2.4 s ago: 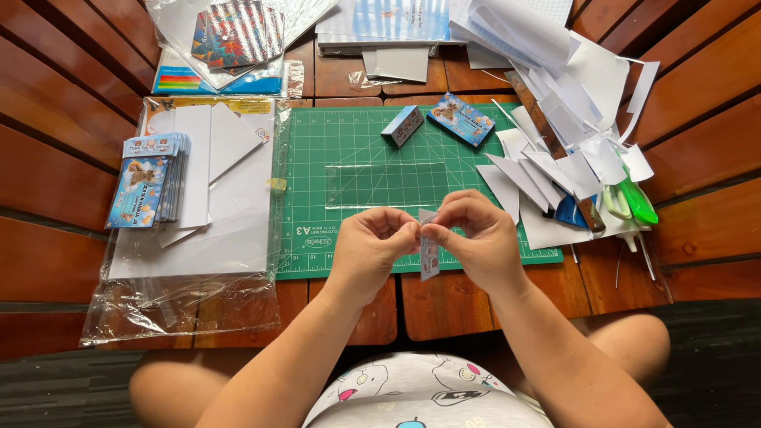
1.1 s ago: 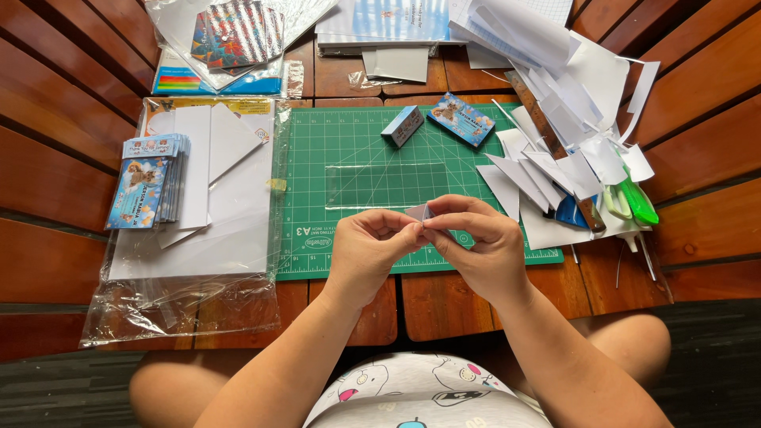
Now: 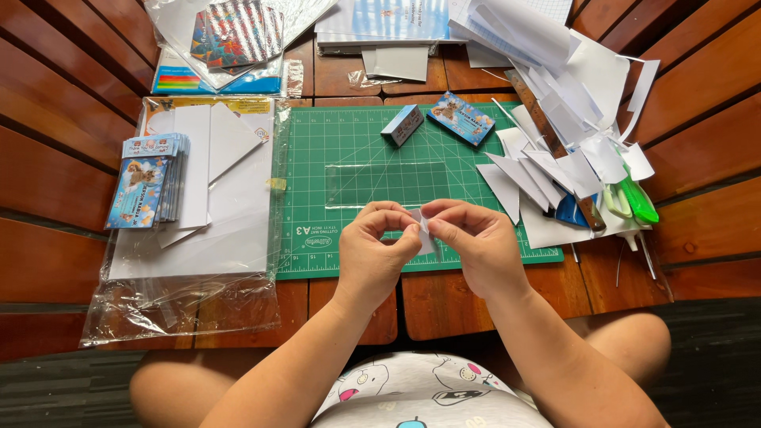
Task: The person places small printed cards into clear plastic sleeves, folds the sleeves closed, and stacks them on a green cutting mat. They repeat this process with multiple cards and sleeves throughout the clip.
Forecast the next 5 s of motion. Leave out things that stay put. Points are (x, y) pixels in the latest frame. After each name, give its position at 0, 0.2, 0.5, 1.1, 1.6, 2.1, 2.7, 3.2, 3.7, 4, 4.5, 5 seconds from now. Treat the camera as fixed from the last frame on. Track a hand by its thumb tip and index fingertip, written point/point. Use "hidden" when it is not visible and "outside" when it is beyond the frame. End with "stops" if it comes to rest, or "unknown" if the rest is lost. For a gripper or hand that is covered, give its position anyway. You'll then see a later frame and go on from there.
small light-blue printed header label: (427, 234) (430, 235) (421, 228) (416, 234) (418, 242) (420, 264) (428, 244) (506, 215) (528, 222) (486, 195) (448, 181) (447, 183)
left hand: (418, 230)/(419, 227) (419, 223)/(419, 223) (428, 229)/(421, 223) (413, 229)/(412, 233) (398, 231)/(404, 232) (392, 224)/(410, 239) (416, 240)/(407, 238) (422, 198)/(423, 183) stops
right hand: (429, 222)/(432, 224) (435, 217)/(436, 219) (431, 215)/(432, 217) (438, 210)/(442, 216) (448, 216)/(444, 216) (425, 256)/(437, 254) (424, 242)/(426, 231) (503, 207)/(511, 198) (521, 217)/(532, 211) (484, 201)/(485, 178) (452, 186)/(449, 164) (451, 188)/(446, 167)

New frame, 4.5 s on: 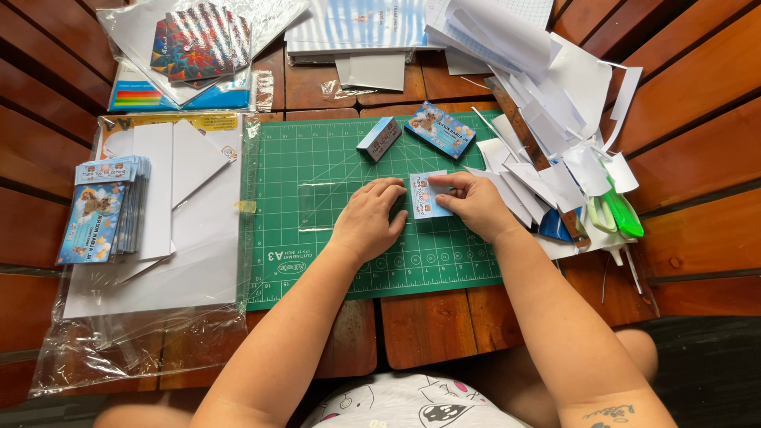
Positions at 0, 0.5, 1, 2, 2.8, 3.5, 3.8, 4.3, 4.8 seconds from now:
small light-blue printed header label: (429, 195) (429, 197) (429, 197) (429, 197) (428, 197) (429, 199) (430, 195) (413, 208) (403, 216)
clear plastic sleeve: (357, 204) (357, 204) (357, 204) (357, 204) (357, 204) (357, 204) (358, 206) (363, 223) (329, 228)
left hand: (404, 215)/(404, 193) (407, 215)/(404, 193) (406, 214)/(403, 194) (405, 215)/(404, 194) (411, 214)/(405, 193) (414, 214)/(412, 183) (424, 233)/(406, 181) (309, 189)/(299, 181) (396, 235)/(393, 205)
right hand: (434, 201)/(430, 178) (433, 202)/(427, 180) (434, 202)/(427, 181) (433, 202)/(426, 182) (433, 201)/(425, 182) (427, 201)/(425, 193) (456, 205)/(429, 182) (413, 205)/(412, 195) (411, 210)/(417, 183)

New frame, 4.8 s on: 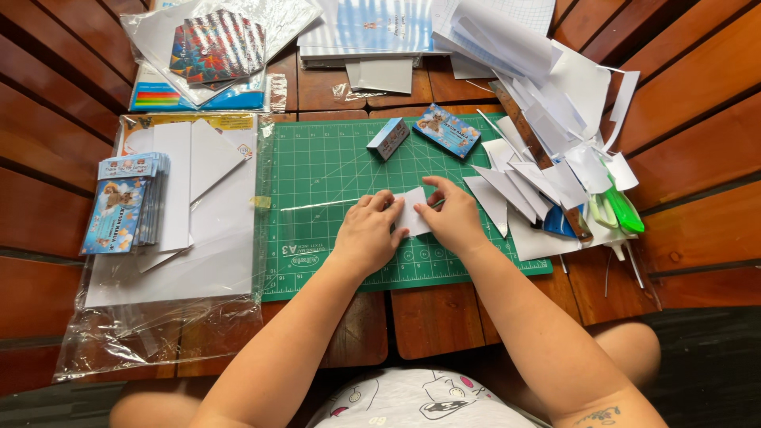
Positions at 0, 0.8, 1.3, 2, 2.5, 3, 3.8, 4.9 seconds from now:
white backing paper piece: (414, 212) (538, 167) hidden hidden hidden hidden hidden hidden
left hand: (404, 231)/(401, 203) (411, 235)/(401, 194) (410, 235)/(402, 195) (395, 233)/(388, 184) (391, 223)/(386, 200) (391, 224)/(391, 201) (392, 223)/(389, 203) (401, 234)/(395, 198)
right hand: (418, 208)/(424, 181) (542, 170)/(542, 172) (466, 206)/(463, 195) (405, 220)/(400, 214) (402, 224)/(398, 214) (402, 223)/(398, 214) (401, 224)/(398, 215) (415, 248)/(409, 234)

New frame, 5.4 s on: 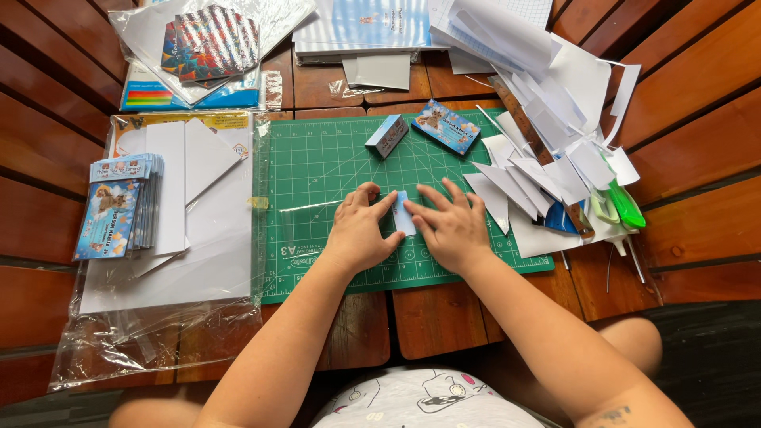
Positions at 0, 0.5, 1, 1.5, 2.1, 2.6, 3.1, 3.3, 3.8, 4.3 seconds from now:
small light-blue printed header label: (403, 213) (403, 212) (400, 214) (402, 214) (414, 264) (391, 230) stops
clear plastic sleeve: (340, 224) (339, 223) (339, 224) (340, 224) (350, 275) (376, 264) (383, 258) (387, 257) (392, 256) (397, 256)
left hand: (400, 236)/(395, 195) (402, 236)/(395, 194) (394, 230)/(387, 189) (389, 231)/(388, 189) (402, 288)/(398, 289) (402, 234)/(391, 225) (402, 219)/(391, 221) (387, 218)/(384, 225) (407, 235)/(391, 233) (397, 233)/(385, 227)
right hand: (414, 218)/(406, 205) (420, 254)/(408, 238) (402, 208)/(390, 194) (432, 223)/(413, 212) (417, 271)/(409, 249) (403, 243)/(412, 233) (393, 222)/(399, 217) (401, 219)/(410, 219) (397, 223)/(406, 217) (396, 225)/(405, 222)

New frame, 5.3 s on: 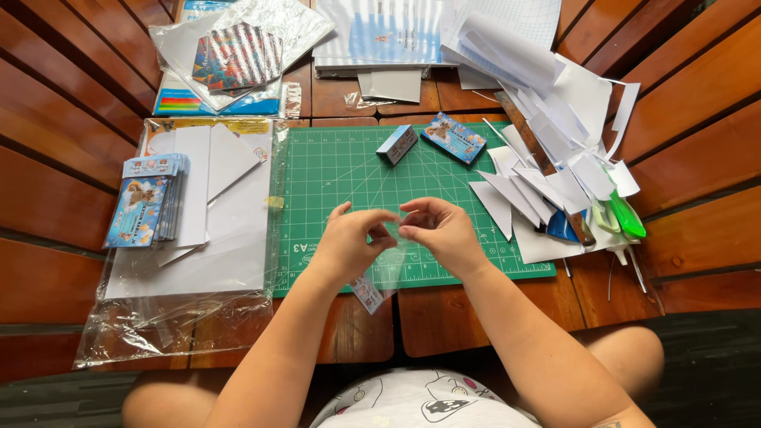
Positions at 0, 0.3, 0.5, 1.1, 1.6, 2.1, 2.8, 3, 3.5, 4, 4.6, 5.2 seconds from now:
small light-blue printed header label: (366, 292) (355, 298) (326, 282) (321, 255) (319, 257) (319, 256) (319, 253) stops
clear plastic sleeve: (388, 258) (383, 262) (372, 249) (376, 244) (388, 245) stops
blue teddy bear printed card: (453, 138) (453, 138) (453, 138) (453, 138) (453, 138) (447, 132) (461, 162) (452, 203) (454, 212) (446, 236) (451, 219) (448, 234)
left hand: (394, 242)/(398, 220) (407, 252)/(404, 236) (387, 240)/(385, 235) (410, 227)/(404, 224) (412, 235)/(406, 234) (410, 234)/(405, 233) (408, 227)/(404, 228) stops
right hand: (397, 233)/(400, 209) (407, 224)/(413, 204) (413, 225)/(419, 206) (418, 224)/(411, 212) (451, 157)/(457, 136) (450, 147)/(457, 139) (470, 182)/(485, 151) (465, 222)/(475, 190) (470, 225)/(474, 194) (462, 245)/(459, 217) (468, 231)/(469, 201) (461, 245)/(461, 218)

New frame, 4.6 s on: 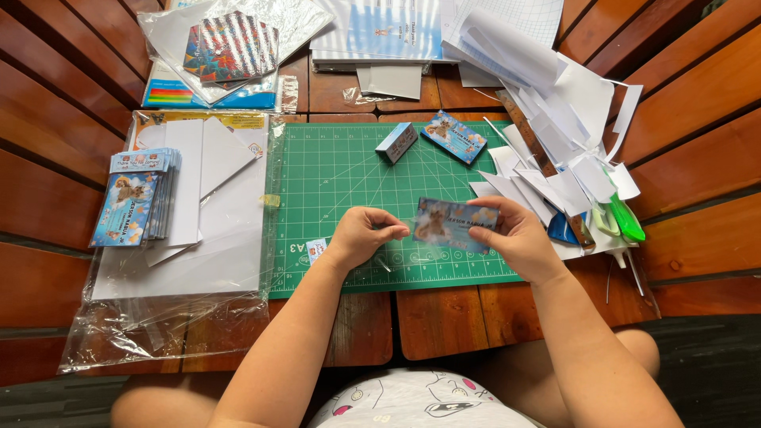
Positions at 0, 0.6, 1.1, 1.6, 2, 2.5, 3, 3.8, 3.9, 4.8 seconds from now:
small light-blue printed header label: (316, 251) (316, 249) (310, 251) (343, 294) (370, 302) (382, 303) (390, 312) (391, 302) (387, 303) (397, 308)
clear plastic sleeve: (380, 252) (382, 249) (380, 247) (388, 258) (402, 249) (402, 249) (403, 259) stops
blue teddy bear printed card: (455, 225) (452, 240) (452, 232) (440, 223) (428, 219) (415, 221) (410, 242) (413, 242) (411, 243) (410, 252)
left hand: (407, 232)/(407, 229) (407, 234)/(407, 228) (403, 227)/(403, 225) (415, 238)/(414, 226) (428, 217)/(422, 206) (427, 242)/(417, 226) (430, 244)/(420, 236) (408, 216)/(419, 223) (400, 215)/(410, 227) (398, 208)/(416, 204)
right hand: (470, 235)/(471, 205) (463, 249)/(463, 221) (465, 238)/(463, 211) (454, 222)/(462, 175) (441, 189)/(441, 177) (428, 213)/(432, 183) (423, 216)/(426, 207) (425, 208)/(427, 193) (422, 214)/(422, 199) (419, 220)/(422, 211)

